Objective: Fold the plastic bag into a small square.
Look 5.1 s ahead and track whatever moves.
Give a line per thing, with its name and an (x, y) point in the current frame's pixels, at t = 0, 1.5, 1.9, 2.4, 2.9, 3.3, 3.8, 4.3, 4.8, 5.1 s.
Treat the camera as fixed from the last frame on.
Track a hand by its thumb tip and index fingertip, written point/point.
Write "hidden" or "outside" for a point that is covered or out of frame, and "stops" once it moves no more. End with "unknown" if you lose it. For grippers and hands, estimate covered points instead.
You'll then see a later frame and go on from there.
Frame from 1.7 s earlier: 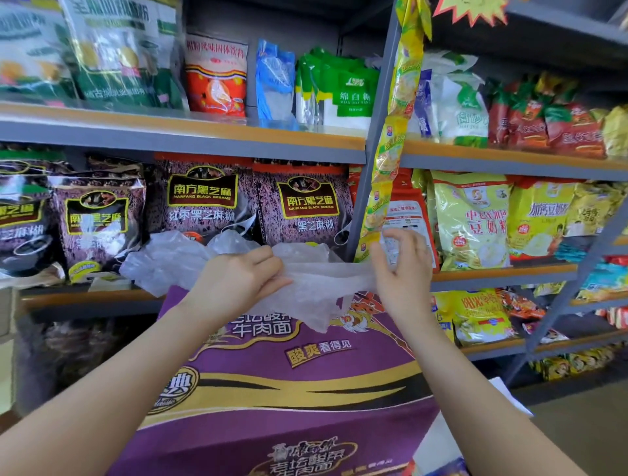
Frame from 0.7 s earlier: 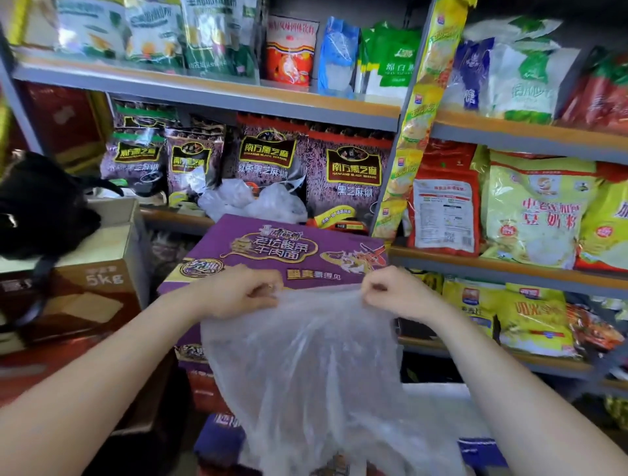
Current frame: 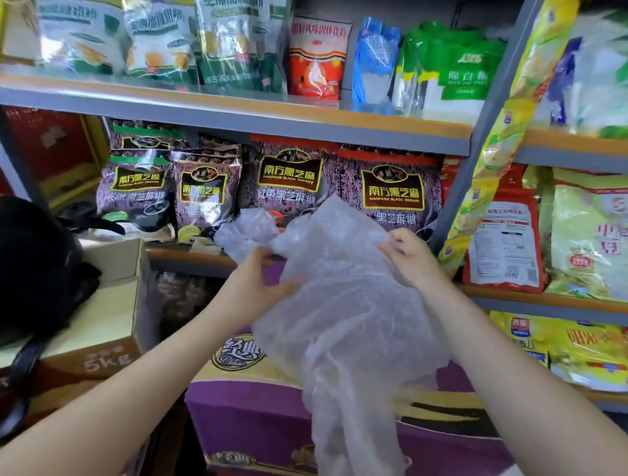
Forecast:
translucent plastic bag: (348, 314) (331, 289) (331, 292) (324, 291) (341, 304) (356, 306) (364, 309) (366, 310) (371, 311) (363, 312)
left hand: (304, 283)/(280, 256) (266, 264)/(265, 273) (286, 301)/(288, 279) (250, 285)/(258, 284) (339, 301)/(342, 289) (328, 286)/(325, 289) (369, 312)/(374, 311) (333, 325)/(331, 309) (276, 345)/(290, 336) (270, 320)/(259, 308)
right hand: (376, 243)/(385, 249) (346, 316)/(356, 328) (344, 325)/(339, 310) (373, 315)/(366, 304) (431, 327)/(438, 305) (471, 336)/(462, 321) (493, 336)/(477, 321) (413, 349)/(420, 325) (418, 360)/(400, 352) (374, 352)/(366, 341)

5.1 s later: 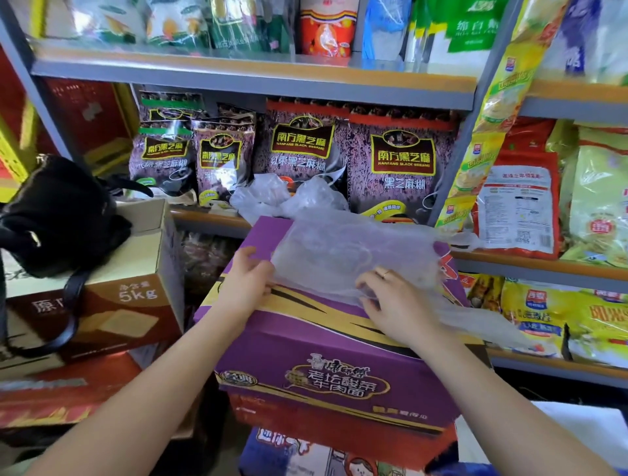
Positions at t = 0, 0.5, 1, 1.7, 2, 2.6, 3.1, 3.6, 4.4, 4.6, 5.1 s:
translucent plastic bag: (353, 257) (311, 249) (313, 253) (319, 254) (309, 248) (317, 258) (309, 251) (308, 299) (299, 298) (295, 303) (305, 311)
left hand: (268, 260)/(261, 253) (231, 249)/(234, 246) (337, 277)/(329, 249) (336, 293)/(321, 248) (328, 294)/(327, 252) (299, 250)/(291, 247) (249, 233)/(231, 238) (269, 221)/(250, 223) (306, 225)/(288, 234) (307, 224)/(283, 236) (383, 246)/(369, 254)
right hand: (361, 292)/(355, 284) (353, 292)/(336, 288) (385, 288)/(372, 286) (352, 280)/(360, 280) (331, 266)/(334, 256) (398, 289)/(421, 267) (319, 277)/(321, 279) (311, 243)/(314, 247) (326, 240)/(344, 243) (365, 265)/(378, 263) (377, 258)/(389, 265)

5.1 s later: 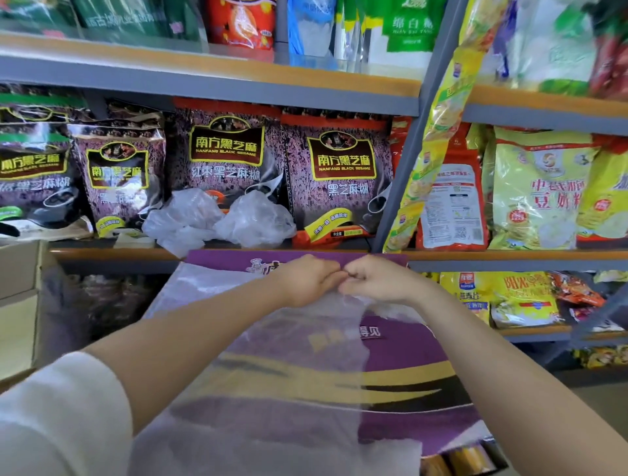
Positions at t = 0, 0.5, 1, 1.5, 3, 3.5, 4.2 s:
translucent plastic bag: (265, 368) (272, 380) (308, 379) (330, 355) (283, 340) (299, 342) (281, 378)
left hand: (344, 274)/(329, 282) (344, 282)/(325, 284) (353, 293)/(323, 293) (326, 266)/(307, 274) (264, 416)/(249, 349) (256, 415)/(282, 390) (180, 375)/(172, 374)
right hand: (340, 288)/(354, 295) (399, 291)/(413, 304) (412, 272)/(421, 277) (438, 245)/(424, 223) (317, 352)/(324, 308) (335, 376)/(325, 359) (279, 334)/(288, 337)

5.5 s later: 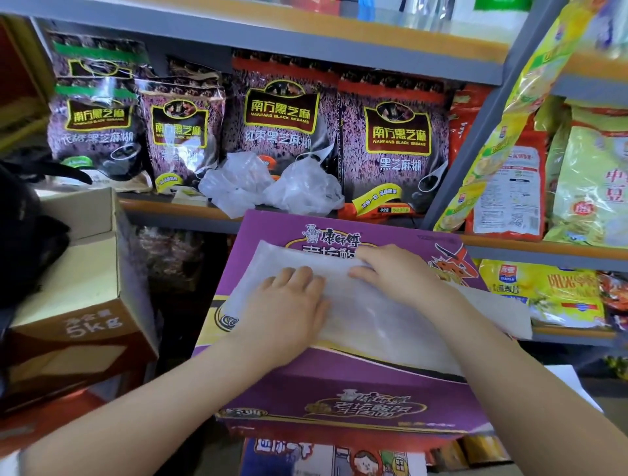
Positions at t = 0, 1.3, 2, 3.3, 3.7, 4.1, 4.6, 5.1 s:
translucent plastic bag: (358, 306) (356, 287) (377, 294) (436, 328) (381, 307) (375, 309) (378, 311) (374, 319)
left hand: (321, 306)/(308, 303) (330, 328)/(326, 249) (430, 357)/(400, 271) (435, 349)/(448, 344) (356, 315)/(351, 288) (386, 328)/(351, 296) (400, 304)/(368, 279) (406, 297)/(385, 259)
right hand: (345, 268)/(373, 270) (366, 291)/(376, 256) (449, 308)/(450, 274) (444, 261)/(431, 273) (382, 249)/(396, 261) (385, 247)/(389, 242) (412, 284)/(413, 274) (420, 306)/(404, 286)

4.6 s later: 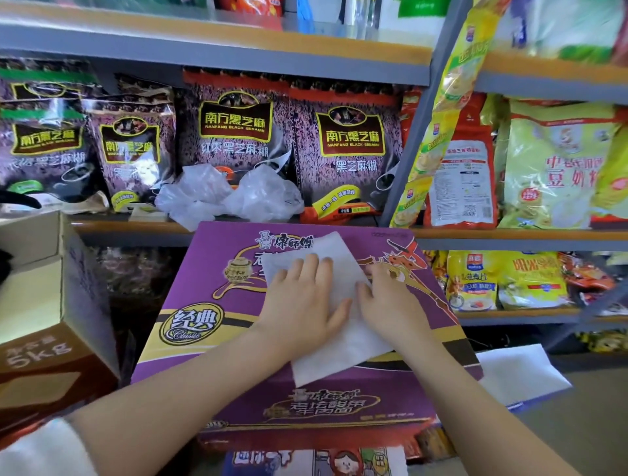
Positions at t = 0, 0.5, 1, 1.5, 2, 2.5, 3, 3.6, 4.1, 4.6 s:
translucent plastic bag: (329, 309) (324, 317) (325, 316) (317, 308) (323, 309) (329, 311) (324, 321) (311, 299) (309, 302) (290, 310)
left hand: (345, 300)/(318, 279) (349, 293)/(336, 258) (345, 314)/(324, 252) (345, 356)/(296, 295) (342, 379)/(305, 279) (309, 363)/(305, 342) (284, 347)/(298, 356) (273, 300)/(260, 291) (299, 320)/(282, 282) (296, 342)/(281, 273)
right hand: (359, 280)/(362, 271) (365, 300)/(354, 283) (327, 268)/(330, 244) (314, 314)/(312, 262) (301, 262)/(308, 232) (377, 382)/(335, 311) (361, 346)/(342, 315) (348, 279)/(361, 299) (345, 275)/(352, 279) (292, 294)/(291, 259)

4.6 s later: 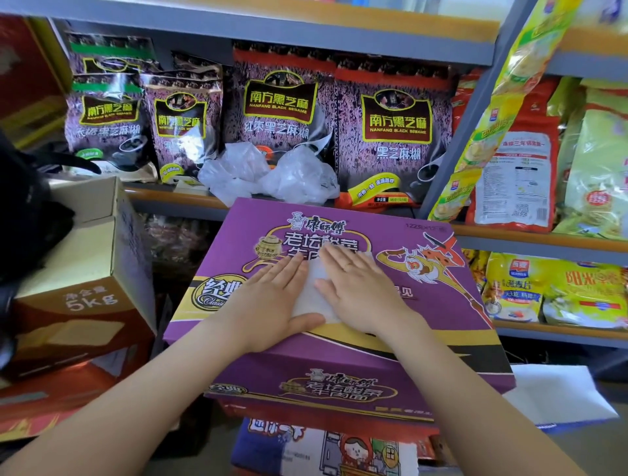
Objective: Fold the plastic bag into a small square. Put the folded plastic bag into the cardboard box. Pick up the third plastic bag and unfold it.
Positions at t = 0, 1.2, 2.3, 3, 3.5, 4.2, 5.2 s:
translucent plastic bag: (316, 290) (410, 385) (541, 379) (496, 393) hidden hidden hidden
crumpled translucent plastic bag: (299, 178) (299, 178) (299, 178) (299, 178) (299, 178) (296, 176) (325, 186)
left hand: (319, 319)/(310, 253) (355, 398)/(357, 363) (485, 384)/(475, 383) (469, 376)/(457, 370) (596, 295)/(551, 285) (273, 172)/(271, 155) (261, 114)/(276, 110)
right hand: (319, 275)/(322, 240) (448, 399)/(422, 355) (557, 374)/(555, 368) (495, 389)/(496, 394) (547, 279)/(542, 281) (316, 161)/(325, 155) (336, 148)/(332, 157)

